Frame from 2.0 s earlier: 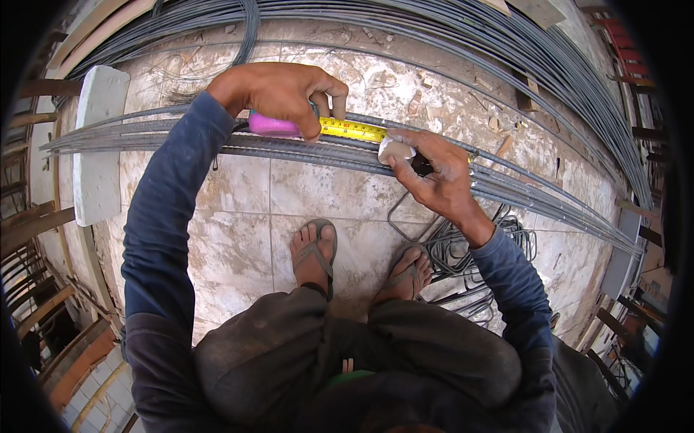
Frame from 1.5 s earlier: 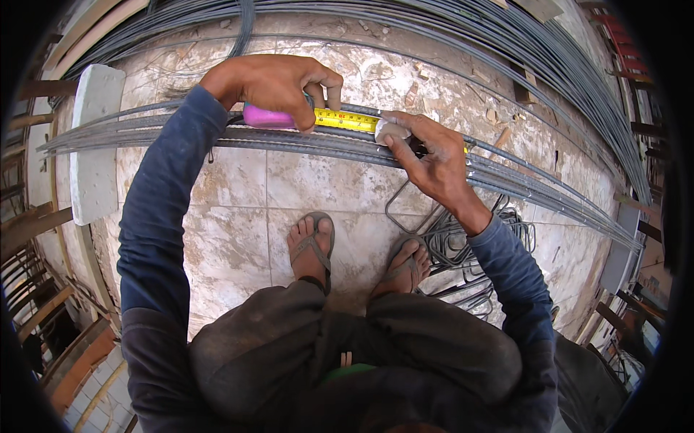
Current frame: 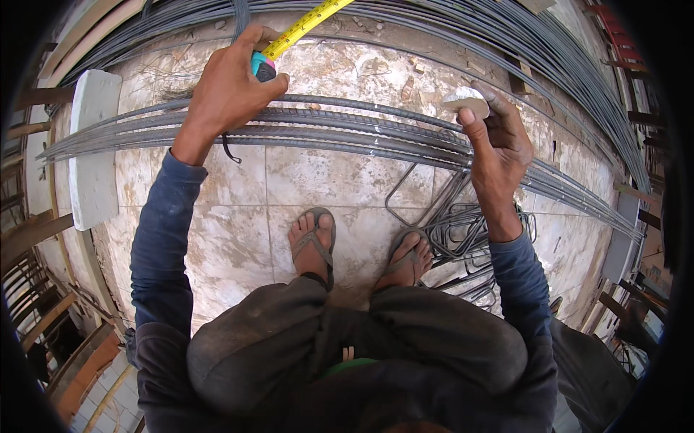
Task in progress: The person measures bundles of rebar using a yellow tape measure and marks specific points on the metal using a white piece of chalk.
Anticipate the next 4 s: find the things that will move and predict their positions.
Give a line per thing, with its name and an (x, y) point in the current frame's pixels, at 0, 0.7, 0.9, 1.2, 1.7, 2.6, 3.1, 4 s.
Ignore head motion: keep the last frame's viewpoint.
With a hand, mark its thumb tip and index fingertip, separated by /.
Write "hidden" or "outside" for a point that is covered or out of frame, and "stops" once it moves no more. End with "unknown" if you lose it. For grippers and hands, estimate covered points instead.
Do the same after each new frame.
pink and teal tape measure with yellow blade: (261, 67) (284, 65) (286, 62) (286, 64) (288, 61) (281, 66) (297, 77) (230, 69)
white piece of chalk: (466, 103) (402, 105) (391, 100) (372, 121) (383, 114) (402, 102) (390, 129) (308, 210)
left hand: (280, 76)/(275, 40) (310, 76)/(312, 47) (310, 74)/(313, 46) (311, 77)/(314, 52) (311, 76)/(316, 49) (314, 82)/(315, 53) (333, 79)/(335, 61) (232, 85)/(249, 55)
right hand: (463, 113)/(473, 87) (399, 109)/(401, 90) (391, 107)/(392, 90) (394, 137)/(378, 123) (384, 225)/(368, 213) (398, 104)/(414, 100) (387, 132)/(396, 127) (309, 223)/(310, 198)

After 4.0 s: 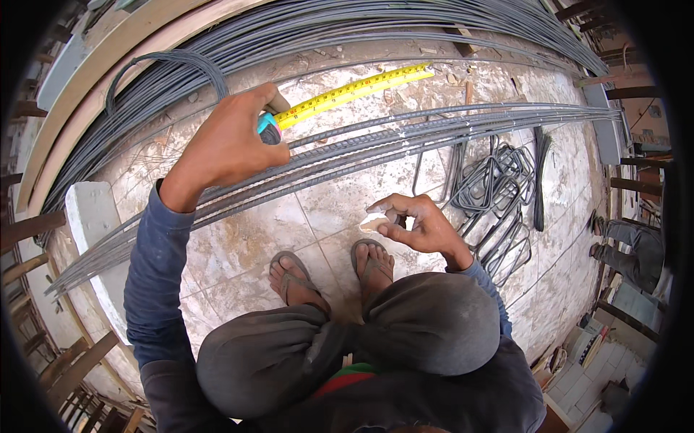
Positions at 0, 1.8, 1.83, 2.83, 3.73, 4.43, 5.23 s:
pink and teal tape measure with yellow blade: (268, 128) (269, 192) (267, 199) (191, 173) (221, 136) (218, 135) (238, 174)
white piece of chalk: (375, 221) (305, 134) (304, 133) (309, 138) (307, 139) (327, 222) (341, 278)
left hand: (280, 141)/(277, 110) (273, 209)/(270, 172) (271, 215)/(267, 177) (200, 166)/(180, 154) (242, 136)/(235, 129) (243, 136)/(234, 126) (248, 188)/(247, 165)
right hand: (381, 231)/(372, 211) (310, 141)/(310, 132) (311, 140)/(311, 132) (311, 143)/(310, 126) (315, 145)/(304, 128) (349, 260)/(339, 247) (341, 283)/(341, 277)

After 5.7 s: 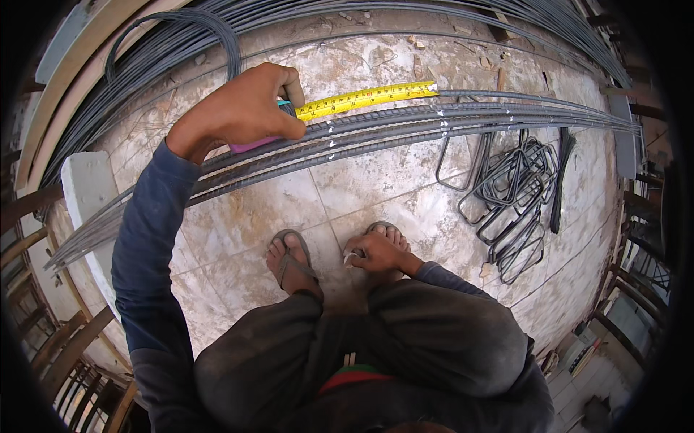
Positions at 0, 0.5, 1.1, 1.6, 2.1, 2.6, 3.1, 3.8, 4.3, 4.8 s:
pink and teal tape measure with yellow blade: (271, 124) (255, 122) (259, 114) (255, 116) (254, 144) (296, 173) (303, 180) (268, 193) (257, 100) (233, 91)
white piece of chalk: (351, 259) (352, 257) (353, 257) (374, 216) (365, 226) hidden hidden hidden hidden hidden
left hand: (296, 130)/(290, 106) (290, 115)/(291, 99) (287, 111)/(290, 103) (284, 111)/(286, 99) (281, 145)/(287, 125) (299, 192)/(299, 159) (306, 196)/(301, 162) (282, 209)/(275, 174) (262, 90)/(250, 60) (251, 90)/(233, 63)
right hand: (350, 263)/(349, 258) (352, 261)/(350, 257) (351, 261)/(351, 256) (349, 220)/(365, 213) (344, 232)/(356, 226) (332, 255)/(345, 244) (334, 251)/(346, 241) (342, 231)/(336, 201) (347, 203)/(329, 152) (342, 200)/(333, 145)

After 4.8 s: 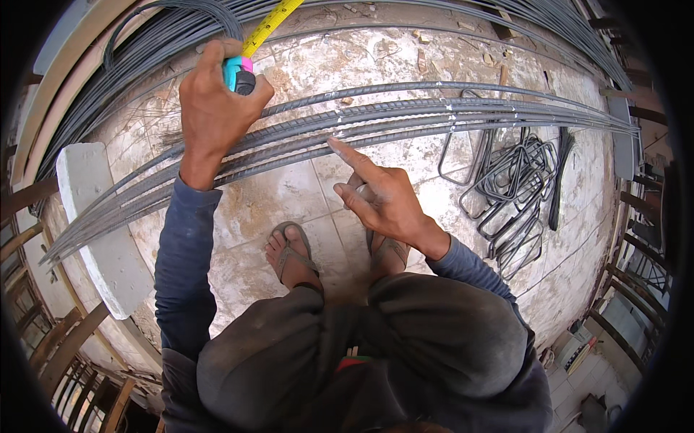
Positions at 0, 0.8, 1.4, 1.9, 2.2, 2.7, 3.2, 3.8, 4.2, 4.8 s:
pink and teal tape measure with yellow blade: (239, 76) (308, 242) (191, 169) (199, 173) (211, 184) (225, 185) (228, 189) (230, 189) (222, 185) (218, 164)
white piece of chalk: hidden (427, 183) (377, 205) (385, 203) (434, 138) (351, 71) (350, 87) (351, 82) (380, 77) (354, 102)
left hand: (256, 76)/(239, 48) (339, 218)/(343, 215) (235, 127)/(222, 136) (247, 117)/(243, 112) (257, 124)/(253, 122) (255, 127)/(255, 127) (254, 131)/(255, 129) (252, 130)/(257, 128) (253, 122)/(251, 125) (249, 109)/(245, 113)
right hand: (347, 190)/(340, 134) (428, 140)/(411, 158) (357, 216)/(358, 204) (377, 212)/(364, 200) (430, 144)/(420, 116) (346, 78)/(351, 72) (347, 93)/(355, 84) (345, 88)/(360, 81) (373, 83)/(380, 66) (353, 110)/(355, 89)

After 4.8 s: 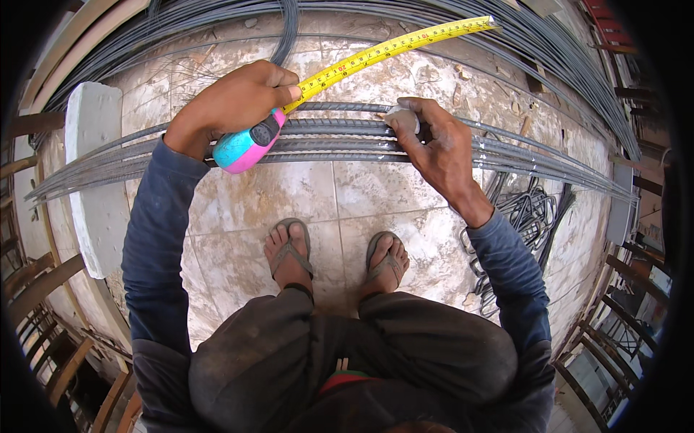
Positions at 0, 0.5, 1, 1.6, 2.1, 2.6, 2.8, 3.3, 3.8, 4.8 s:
pink and teal tape measure with yellow blade: (247, 143) (249, 139) (252, 140) (253, 142) (250, 141) (270, 225) (285, 206) (282, 208) (302, 245) (286, 194)
white piece of chalk: (400, 118) (402, 123) (406, 133) (408, 135) (404, 134) (426, 114) (444, 106) (414, 128) (444, 135) (411, 137)
left hand: (296, 96)/(288, 98) (304, 93)/(296, 92) (304, 88)/(293, 96) (305, 92)/(296, 91) (306, 97)/(295, 91) (317, 170)/(304, 170) (310, 207)/(305, 209) (314, 195)/(317, 199) (316, 224)/(320, 225) (363, 137)/(367, 121)
right hand: (398, 126)/(405, 107) (401, 124)/(403, 112) (405, 129)/(404, 120) (403, 127)/(402, 122) (406, 127)/(402, 120) (422, 114)/(424, 106) (445, 104)/(442, 98) (413, 132)/(413, 113) (445, 139)/(451, 124) (408, 138)/(412, 120)

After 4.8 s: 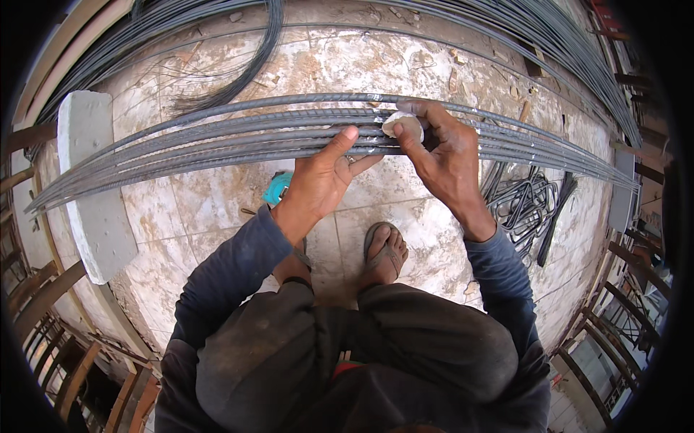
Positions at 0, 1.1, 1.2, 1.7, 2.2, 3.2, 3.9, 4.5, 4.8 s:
pink and teal tape measure with yellow blade: (279, 188) (279, 188) (279, 188) (279, 188) (290, 187) (336, 215) (288, 265) (130, 229) (114, 208)
white piece of chalk: (402, 127) (389, 188) (404, 165) (380, 206) (357, 214) (353, 227) (372, 252) (387, 213) (363, 188)
left hand: (353, 128)/(357, 111) (354, 131)/(356, 111) (354, 130)/(356, 110) (350, 138)/(355, 114) (305, 210)/(299, 170) (345, 232)/(353, 194) (313, 277)/(334, 244) (125, 260)/(168, 233) (111, 241)/(145, 202)
right hand: (400, 128)/(403, 108) (386, 182)/(393, 175) (397, 165)/(407, 156) (378, 209)/(382, 198) (356, 215)/(355, 211) (345, 191)/(327, 209) (361, 266)/(364, 256) (364, 206)/(372, 198) (358, 183)/(362, 179)

